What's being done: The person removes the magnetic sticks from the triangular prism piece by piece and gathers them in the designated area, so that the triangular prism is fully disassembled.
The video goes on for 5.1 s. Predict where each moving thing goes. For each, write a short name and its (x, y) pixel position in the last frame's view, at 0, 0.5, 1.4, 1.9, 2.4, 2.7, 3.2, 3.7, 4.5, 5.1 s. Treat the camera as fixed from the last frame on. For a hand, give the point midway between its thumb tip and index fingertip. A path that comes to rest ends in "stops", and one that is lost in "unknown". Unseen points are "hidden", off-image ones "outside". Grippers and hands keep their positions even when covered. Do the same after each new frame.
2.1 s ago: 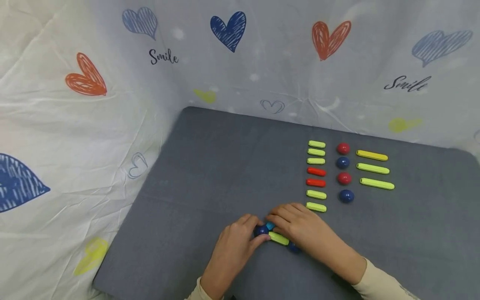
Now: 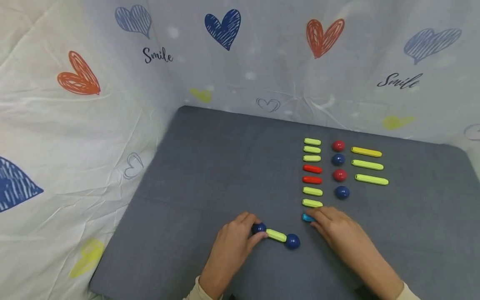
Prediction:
dark blue magnetic ball: (293, 241) (293, 241) (291, 243) (304, 241) (340, 218) (344, 212) stops
right hand: (304, 217) (306, 218) (284, 246) (297, 242) (329, 217) (338, 214) (337, 212) (299, 223) (269, 239) (274, 235)

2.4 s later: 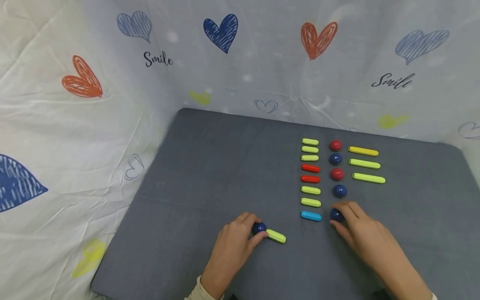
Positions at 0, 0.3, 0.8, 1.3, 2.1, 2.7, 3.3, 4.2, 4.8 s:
short lime-green magnetic stick: (276, 236) (276, 236) (276, 236) (276, 236) (274, 235) (276, 235) (308, 231) (309, 229) (313, 230)
left hand: (263, 231) (263, 231) (263, 231) (262, 231) (262, 232) (260, 232) (262, 231) (264, 224) (254, 227)
right hand: (327, 215) (336, 212) (335, 210) (298, 221) (268, 237) (273, 233) (299, 231) (296, 227) (258, 238)

